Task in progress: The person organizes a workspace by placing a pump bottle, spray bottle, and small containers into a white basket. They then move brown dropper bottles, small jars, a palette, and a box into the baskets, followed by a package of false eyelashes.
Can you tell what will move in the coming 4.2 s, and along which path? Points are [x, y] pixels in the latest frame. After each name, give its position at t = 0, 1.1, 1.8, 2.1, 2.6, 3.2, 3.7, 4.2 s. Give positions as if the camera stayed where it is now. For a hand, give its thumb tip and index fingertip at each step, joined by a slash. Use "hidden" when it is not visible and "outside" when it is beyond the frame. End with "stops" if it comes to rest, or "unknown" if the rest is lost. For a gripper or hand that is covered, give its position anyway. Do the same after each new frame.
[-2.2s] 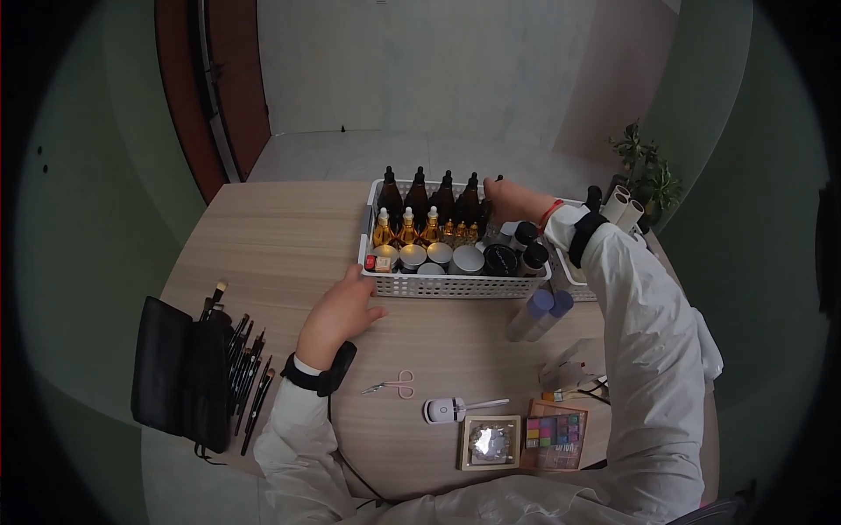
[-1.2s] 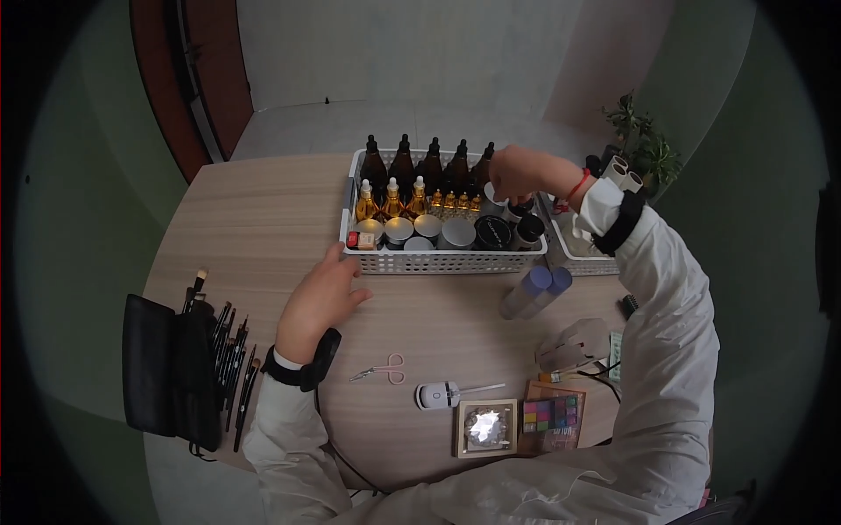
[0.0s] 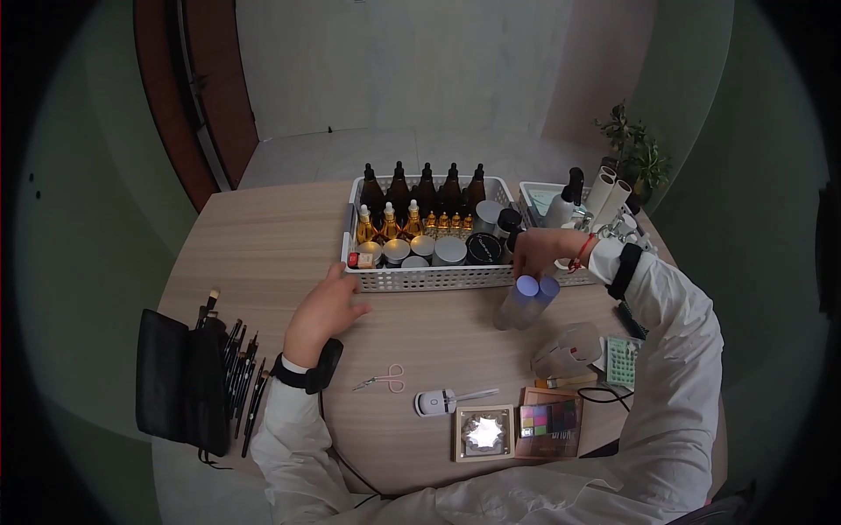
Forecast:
right hand: [528, 278]/[518, 278] [479, 227]/[481, 217] [482, 227]/[480, 215] [483, 230]/[480, 216] [481, 225]/[479, 217] [496, 222]/[495, 203] [496, 227]/[482, 204] [492, 224]/[476, 194]

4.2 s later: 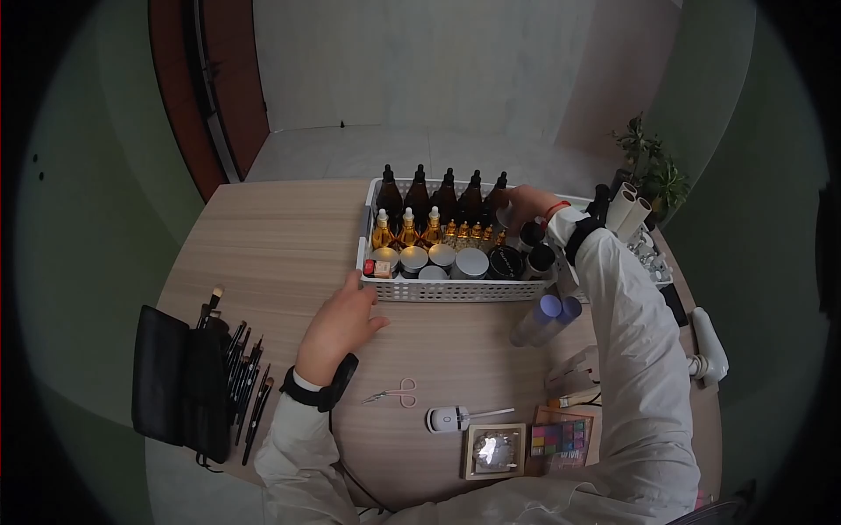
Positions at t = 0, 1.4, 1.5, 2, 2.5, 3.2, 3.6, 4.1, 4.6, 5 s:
large silver-lidded jar: [509, 217] [440, 354] [442, 355] [448, 350] stops
black-capped foundation bottle: [531, 236] [531, 236] [531, 236] [531, 236] [531, 236] [531, 236] [529, 234] [514, 210] stops
left hand: [383, 323]/[370, 306] [413, 369]/[404, 318] [411, 365]/[402, 318] [406, 364]/[396, 319] stops
right hand: [515, 236]/[498, 204] [460, 371]/[430, 324] [462, 375]/[433, 328] [469, 343]/[455, 307] [509, 248]/[505, 229] [507, 238]/[502, 218] [532, 249]/[524, 230] [515, 217]/[514, 201] [503, 214]/[501, 199] [526, 249]/[541, 231]

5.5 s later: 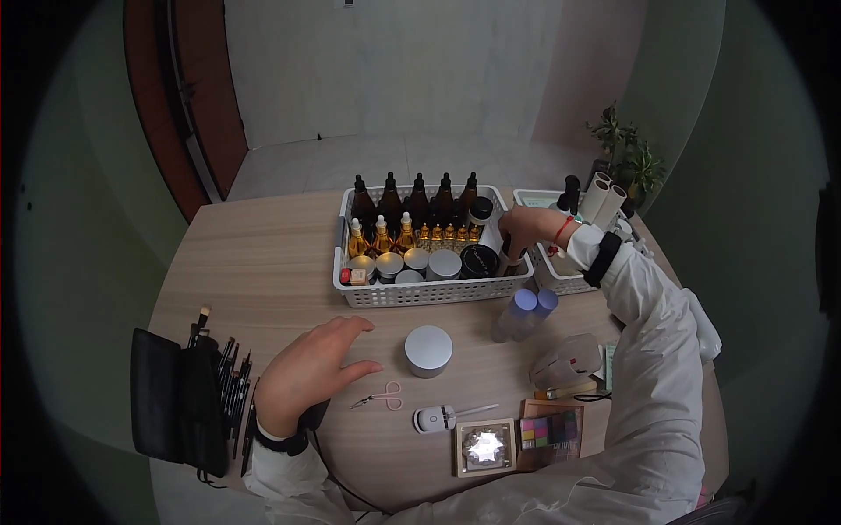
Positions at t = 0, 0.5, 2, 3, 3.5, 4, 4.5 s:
black-capped foundation bottle: [511, 255] [498, 224] [493, 192] [490, 211] [495, 182] [490, 214] [490, 210]
right hand: [516, 263]/[513, 242] [506, 223]/[505, 207] [495, 191]/[492, 170] [497, 206]/[489, 185] [500, 175]/[501, 162] [496, 211]/[489, 191] [474, 238]/[475, 218]

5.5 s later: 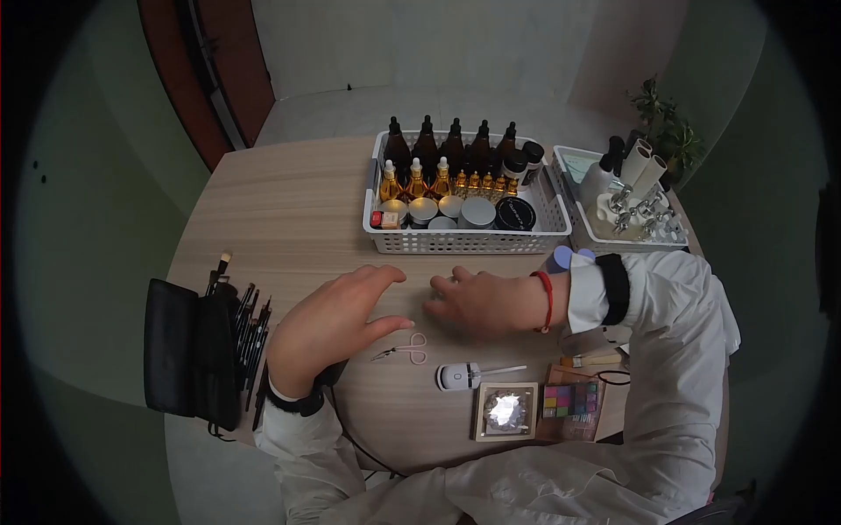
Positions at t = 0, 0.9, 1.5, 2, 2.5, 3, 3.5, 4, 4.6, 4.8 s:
large silver-lidded jar: [449, 319] [538, 166] [535, 186] [533, 186] [531, 188] [525, 191] [529, 191] [527, 194] hidden hidden
right hand: [472, 331]/[437, 305] [542, 190]/[539, 155] [545, 208]/[527, 172] [550, 207]/[523, 174] [550, 202]/[519, 173] [546, 202]/[513, 175] [543, 207]/[524, 174] [537, 219]/[524, 183] [504, 223]/[494, 194] [509, 228]/[497, 197]

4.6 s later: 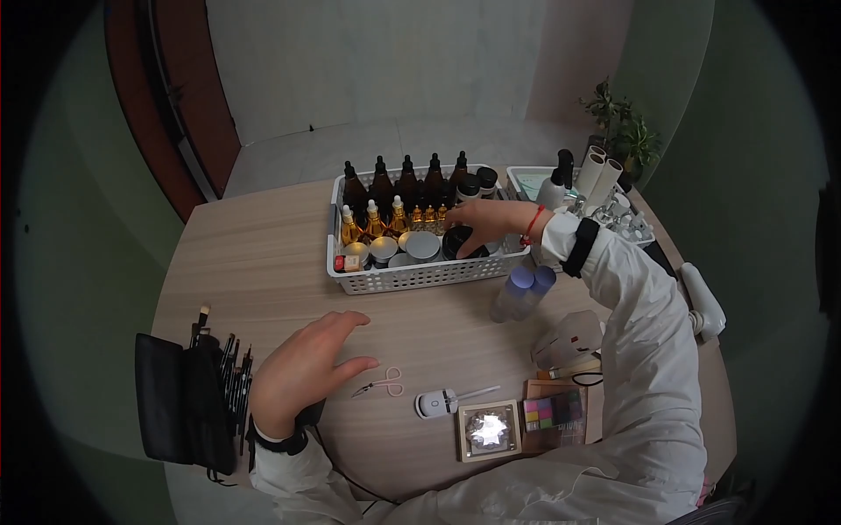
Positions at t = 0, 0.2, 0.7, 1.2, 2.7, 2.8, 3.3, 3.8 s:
clear bottle with purple cap: [511, 294] [511, 294] [511, 294] [511, 294] [511, 294] [511, 294] [515, 294] [524, 258]
left hand: [375, 362]/[362, 324] [377, 365]/[363, 322] [374, 362]/[360, 321] [375, 365]/[361, 321] [503, 369]/[504, 309] [540, 341]/[537, 281] [522, 304]/[519, 266] [533, 267]/[523, 237]
right hand: [461, 251]/[449, 224] [467, 256]/[453, 227] [420, 269]/[406, 243] [431, 264]/[416, 238] [694, 367]/[715, 300] [684, 370]/[704, 312] [701, 315]/[709, 270] [699, 288]/[702, 252]

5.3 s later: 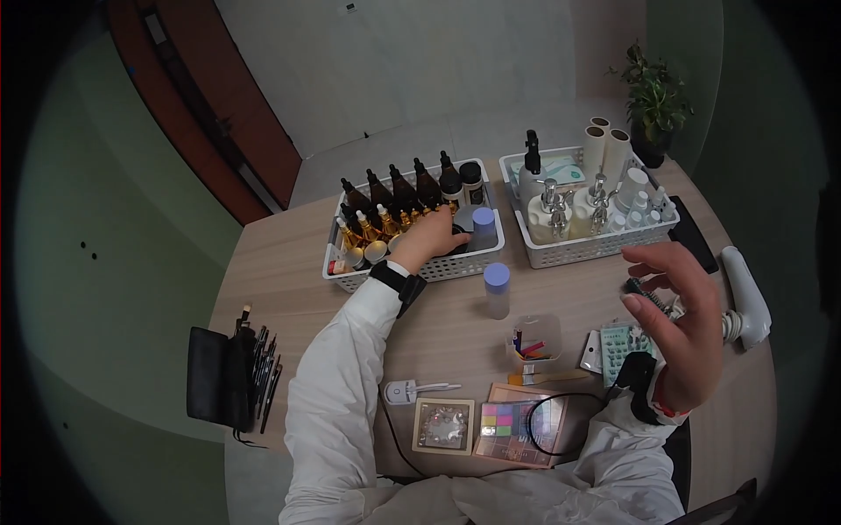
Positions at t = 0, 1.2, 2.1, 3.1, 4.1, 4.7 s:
left hand: [467, 240]/[447, 219] [394, 207]/[383, 192] [373, 260]/[387, 254] [368, 249]/[376, 245] [383, 243]/[381, 233] [416, 256]/[414, 231]
right hand: [624, 304]/[633, 249] [611, 289]/[615, 244] [573, 278]/[575, 239] [575, 283]/[578, 240] [578, 284]/[583, 238] [587, 289]/[584, 241]

